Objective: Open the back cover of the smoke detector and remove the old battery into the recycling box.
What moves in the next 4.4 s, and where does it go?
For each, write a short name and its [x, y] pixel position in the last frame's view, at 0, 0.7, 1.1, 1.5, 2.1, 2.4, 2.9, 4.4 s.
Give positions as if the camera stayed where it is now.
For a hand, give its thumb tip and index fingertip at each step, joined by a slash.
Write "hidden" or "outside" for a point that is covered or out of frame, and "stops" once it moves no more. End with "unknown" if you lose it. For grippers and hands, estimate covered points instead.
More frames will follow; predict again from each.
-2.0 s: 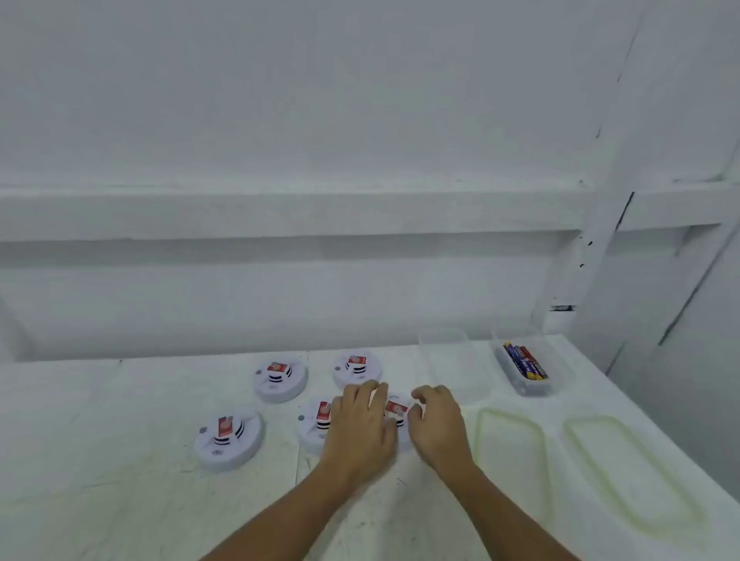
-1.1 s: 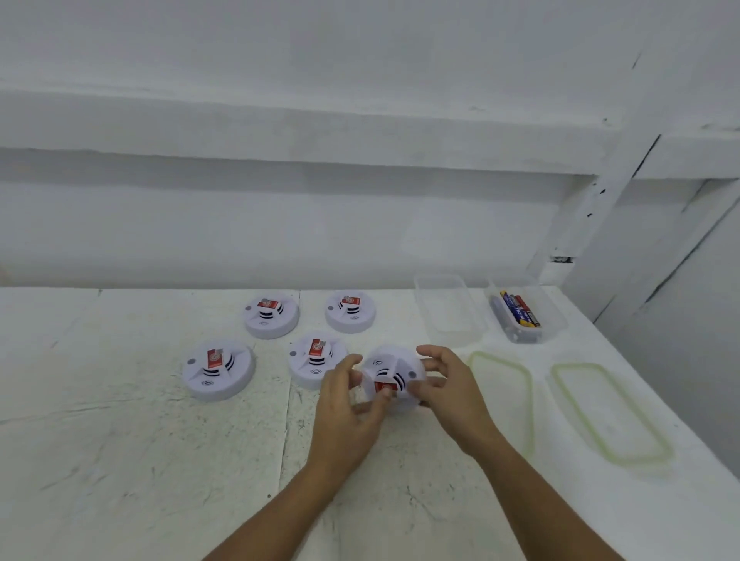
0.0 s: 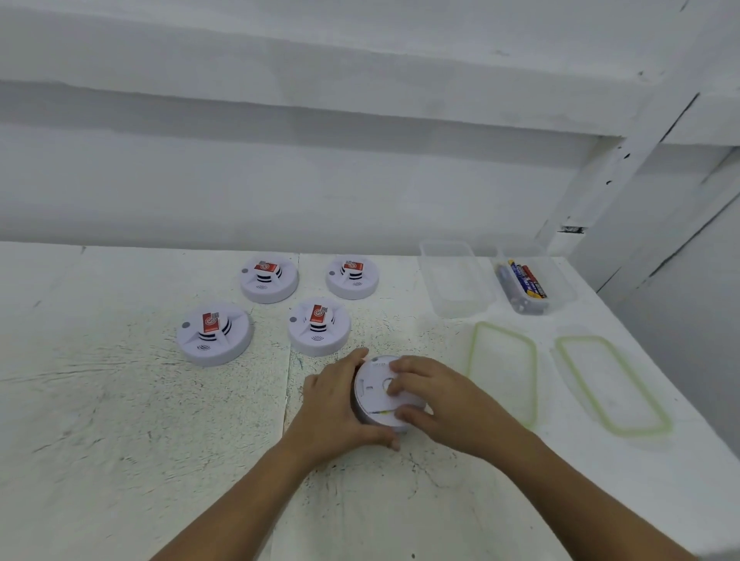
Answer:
flat white back cover plate: [387, 386] [386, 389] [389, 386] [415, 345] [411, 331] [415, 337] stops
blue and yellow battery: hidden hidden hidden [408, 385] [409, 385] [409, 384] hidden [433, 263]
left hand: [408, 444]/[373, 347] [408, 435]/[384, 355] [407, 436]/[383, 361] [408, 436]/[381, 360] [410, 434]/[378, 355] [410, 435]/[382, 348] [412, 437]/[387, 345] [413, 427]/[390, 346]
right hand: [395, 404]/[385, 384] [401, 392]/[373, 358] [398, 400]/[378, 376] [410, 354]/[411, 324] [414, 331]/[413, 311] [421, 331]/[415, 324] [406, 370]/[401, 367] [439, 264]/[444, 262]

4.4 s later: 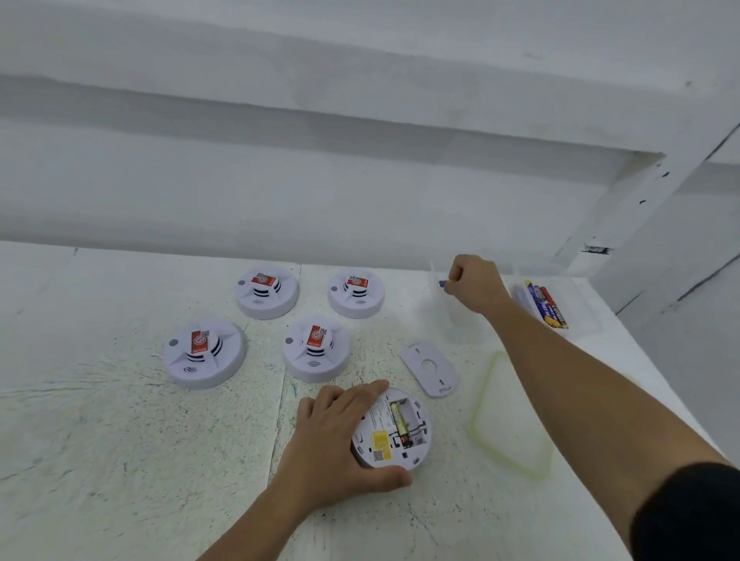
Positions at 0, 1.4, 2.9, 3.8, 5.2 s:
green and gold battery: [399, 420] [396, 428] stops
right hand: [451, 285]/[456, 283] [411, 431]/[405, 430] [413, 438]/[411, 431] [412, 442]/[403, 426] [418, 441]/[421, 433]

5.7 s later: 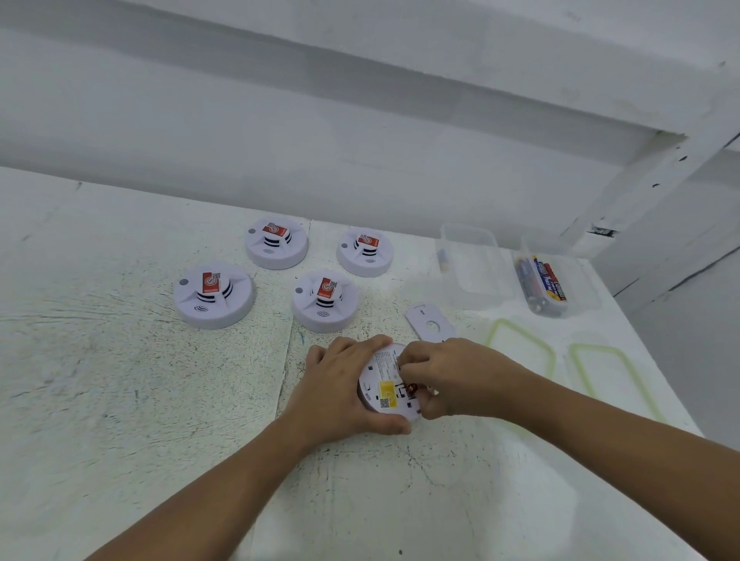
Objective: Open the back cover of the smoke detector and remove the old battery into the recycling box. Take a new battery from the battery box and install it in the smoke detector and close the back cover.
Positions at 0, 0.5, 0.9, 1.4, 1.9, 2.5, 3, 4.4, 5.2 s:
round white smoke detector: [393, 383] [394, 382] [398, 380] [398, 371] [399, 370] [398, 369] [401, 370] [395, 372] [391, 370]
green and gold battery: [409, 374] [415, 376] [454, 281] [455, 257] stops
blue and yellow battery: hidden hidden hidden hidden hidden hidden [570, 261] [404, 363] [399, 361]
left hand: [412, 427]/[393, 337] [413, 432]/[393, 334] [419, 430]/[394, 332] [422, 420]/[389, 329] [425, 417]/[390, 329] [424, 413]/[390, 329] [426, 417]/[392, 328] [422, 427]/[389, 328] [417, 422]/[387, 331]
right hand: [418, 391]/[405, 376] [426, 381]/[419, 381] [462, 291]/[461, 279] [465, 256]/[472, 258] [472, 243]/[470, 248] [555, 283]/[564, 279] [559, 279]/[558, 263] [415, 367]/[406, 371] [412, 372]/[402, 369]

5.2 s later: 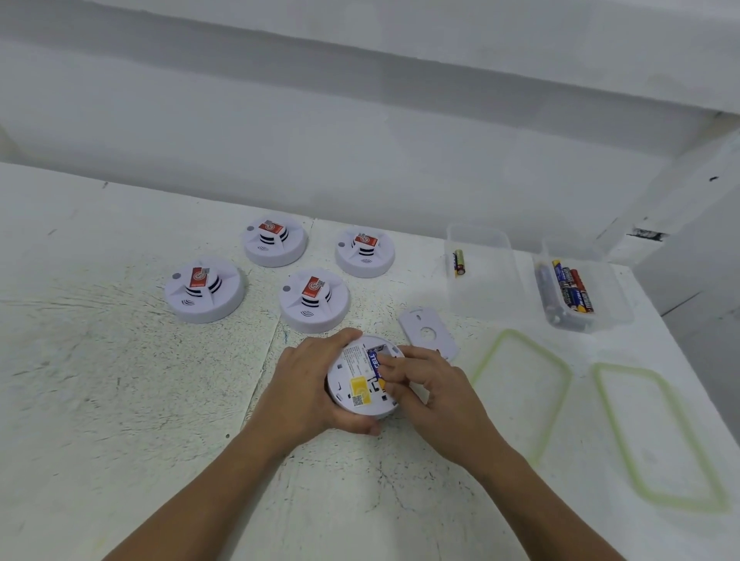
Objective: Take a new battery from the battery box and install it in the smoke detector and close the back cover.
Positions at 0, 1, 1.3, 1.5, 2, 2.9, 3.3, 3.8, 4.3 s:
red and black battery: hidden hidden hidden [565, 278] [554, 252] [390, 357] [392, 368] stops
left hand: [385, 437]/[367, 335] [389, 433]/[371, 342] [392, 434]/[379, 339] [391, 436]/[378, 340] [387, 434]/[367, 338] [386, 428]/[367, 339] [384, 420]/[361, 333] stops
right hand: [390, 381]/[380, 377] [588, 272]/[579, 275] [574, 294]/[558, 295] [575, 298]/[557, 279] [559, 249]/[544, 241] [382, 348]/[381, 338] [384, 340]/[376, 343] [382, 345]/[377, 346] [380, 352]/[377, 330]

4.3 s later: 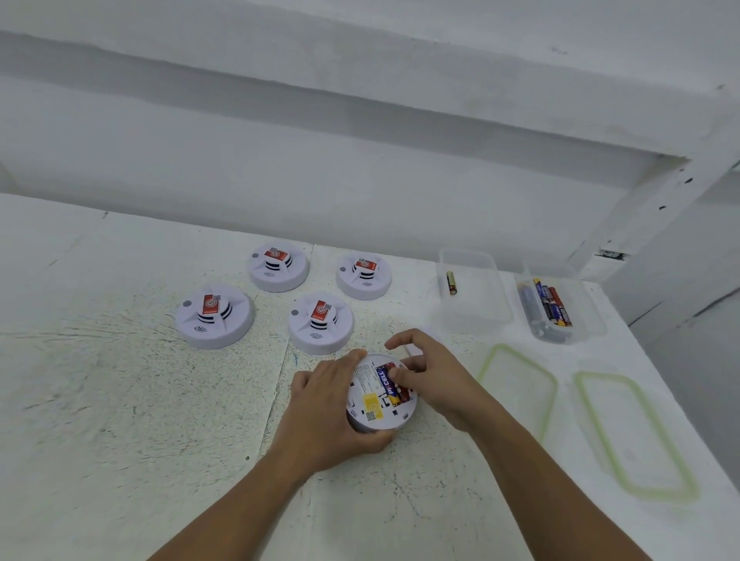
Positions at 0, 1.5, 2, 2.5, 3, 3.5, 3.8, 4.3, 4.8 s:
flat white back cover plate: [417, 345] [418, 341] [391, 360] [382, 388] [376, 389] [376, 388] [376, 388] [376, 388] [379, 373]
left hand: [398, 433]/[366, 351] [397, 442]/[365, 344] [386, 450]/[364, 351] [381, 444]/[366, 357] [382, 444]/[368, 357] [381, 445]/[367, 357] [380, 446]/[365, 360] [379, 447]/[366, 363] [365, 395]/[358, 359]
right hand: [389, 370]/[385, 350] [414, 354]/[425, 355] [398, 382]/[397, 370] [396, 399]/[383, 388] [396, 399]/[384, 393] [373, 409]/[366, 379] [370, 406]/[367, 377] [374, 407]/[367, 361] [392, 413]/[386, 373]

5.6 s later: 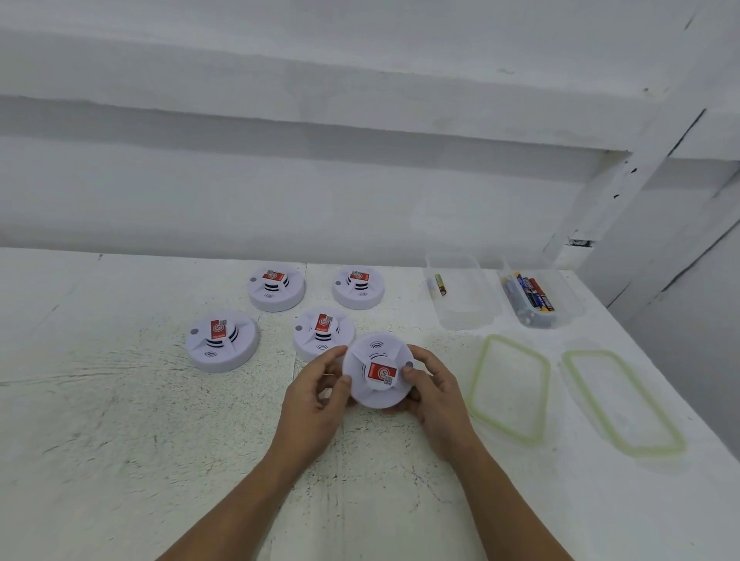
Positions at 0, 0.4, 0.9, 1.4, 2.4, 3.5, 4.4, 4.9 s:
right hand: [403, 368]/[395, 349] [404, 371]/[396, 352] [404, 372]/[397, 354] [407, 381]/[395, 356] [404, 381]/[396, 355] [396, 383]/[399, 348] [396, 383]/[398, 349] [398, 389]/[400, 354]

